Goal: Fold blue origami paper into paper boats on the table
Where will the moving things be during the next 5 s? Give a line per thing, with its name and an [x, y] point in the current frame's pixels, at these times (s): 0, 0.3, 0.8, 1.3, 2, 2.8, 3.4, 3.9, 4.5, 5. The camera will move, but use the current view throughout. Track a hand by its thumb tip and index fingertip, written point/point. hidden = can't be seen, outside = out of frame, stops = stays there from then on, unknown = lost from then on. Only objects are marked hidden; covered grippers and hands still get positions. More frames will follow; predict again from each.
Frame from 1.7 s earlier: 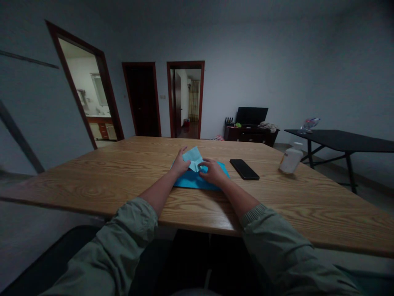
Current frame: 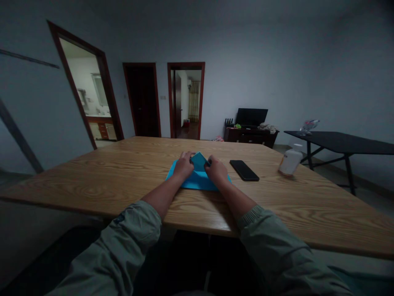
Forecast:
light blue origami paper sheet: [199, 162] [199, 169] [198, 171] [199, 169] [200, 166] [201, 163] [203, 164] [199, 162] [206, 167] [204, 161]
left hand: [191, 162]/[197, 154] [188, 169]/[195, 165] [191, 177]/[193, 170] [188, 175]/[193, 167] [186, 167]/[188, 165] [187, 164]/[186, 164] [189, 166]/[189, 164] [187, 164]/[188, 162] [194, 164]/[197, 161] [188, 156]/[190, 154]
right hand: [207, 165]/[208, 163] [212, 171]/[211, 167] [205, 177]/[205, 172] [210, 176]/[207, 167] [214, 170]/[213, 169] [218, 164]/[218, 163] [218, 161]/[217, 160] [210, 159]/[212, 153] [217, 159]/[219, 157] [222, 161]/[223, 158]

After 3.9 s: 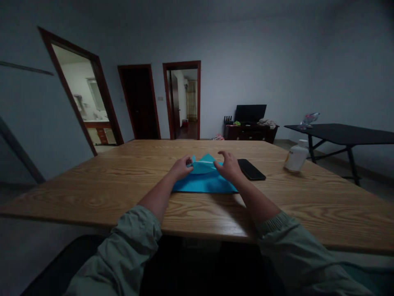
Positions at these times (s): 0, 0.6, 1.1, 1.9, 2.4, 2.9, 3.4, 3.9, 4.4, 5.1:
light blue origami paper sheet: [204, 164] [213, 169] [210, 162] [198, 159] [195, 159] [206, 164] [205, 174] [197, 178] stops
left hand: [192, 167]/[192, 164] [198, 166]/[202, 162] [192, 158]/[194, 156] [177, 153]/[177, 150] [168, 158]/[170, 155] [179, 166]/[179, 161] [182, 176]/[179, 159] [175, 175]/[175, 166] [174, 175]/[175, 168] [174, 177]/[174, 171]
right hand: [216, 161]/[218, 154] [223, 160]/[225, 157] [227, 161]/[228, 158] [210, 168]/[212, 169] [212, 155]/[215, 155] [224, 150]/[229, 148] [219, 160]/[220, 155] [212, 168]/[211, 160] [215, 168]/[216, 168] [204, 160]/[200, 157]

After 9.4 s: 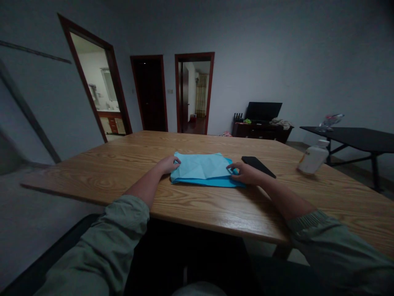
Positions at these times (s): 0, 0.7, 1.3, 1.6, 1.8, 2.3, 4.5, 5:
right hand: [231, 176]/[227, 169] [229, 174]/[226, 170] [229, 172]/[229, 169] [228, 173]/[229, 171] [228, 173]/[229, 171] [234, 172]/[230, 170] [236, 177]/[234, 179] [236, 178]/[234, 179]

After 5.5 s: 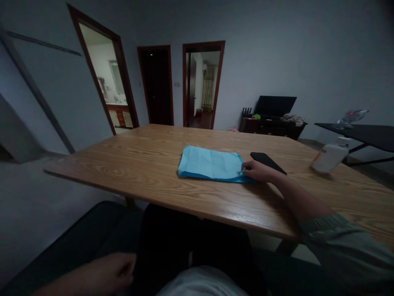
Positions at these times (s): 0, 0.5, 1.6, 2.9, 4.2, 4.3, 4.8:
light blue origami paper sheet: [211, 164] [213, 162] [204, 163] [211, 167] [207, 168] [205, 164] [216, 150]
left hand: [139, 269]/[135, 273] [198, 159]/[198, 157] [193, 152]/[191, 157] [200, 162]/[201, 164] [203, 161]/[197, 158] [201, 154]/[195, 153] [219, 162]/[218, 146]
right hand: [243, 173]/[242, 175] [247, 167]/[245, 167] [212, 169]/[212, 162] [228, 165]/[220, 166] [220, 163]/[222, 160] [220, 159]/[220, 161] [222, 149]/[221, 152]

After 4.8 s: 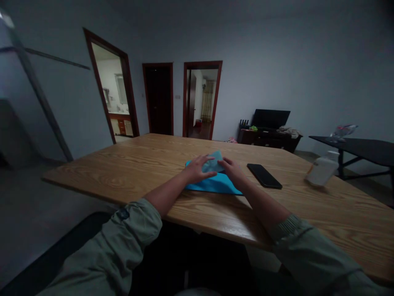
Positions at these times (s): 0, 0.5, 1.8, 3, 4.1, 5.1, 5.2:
light blue origami paper sheet: [212, 162] [211, 160] [210, 166] [210, 171] [209, 169] [216, 169] [214, 170]
left hand: [214, 174]/[214, 158] [213, 162]/[213, 157] [196, 155]/[193, 153] [195, 171]/[197, 171] [212, 184]/[213, 175] [202, 177]/[207, 175] [201, 176]/[205, 174]
right hand: [218, 161]/[217, 164] [213, 163]/[214, 154] [226, 161]/[224, 160] [227, 175]/[224, 175] [216, 178]/[215, 171] [226, 170]/[223, 161] [221, 174]/[216, 169]

